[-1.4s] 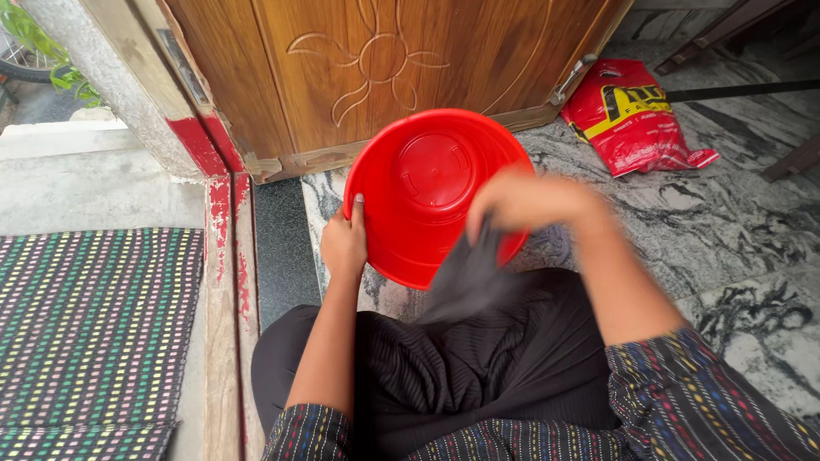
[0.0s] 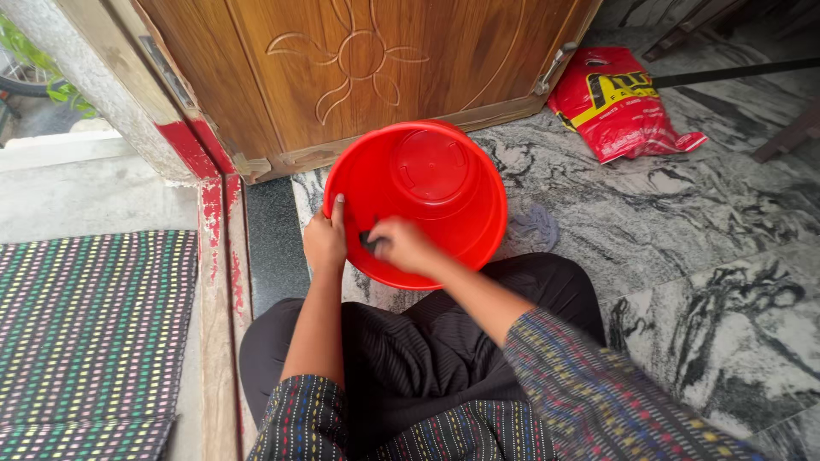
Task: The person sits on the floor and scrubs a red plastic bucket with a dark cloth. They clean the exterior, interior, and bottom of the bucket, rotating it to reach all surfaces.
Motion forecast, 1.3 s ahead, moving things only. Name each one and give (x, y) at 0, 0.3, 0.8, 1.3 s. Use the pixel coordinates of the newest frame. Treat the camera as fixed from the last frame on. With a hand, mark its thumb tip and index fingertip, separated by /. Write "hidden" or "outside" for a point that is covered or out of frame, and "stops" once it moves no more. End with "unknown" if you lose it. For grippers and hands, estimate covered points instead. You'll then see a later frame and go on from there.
dark cloth: (370, 242) (456, 265) (410, 266) (408, 255)
right hand: (381, 251)/(373, 240) (438, 255)/(435, 259) (419, 274)/(407, 267) (415, 255)/(406, 258)

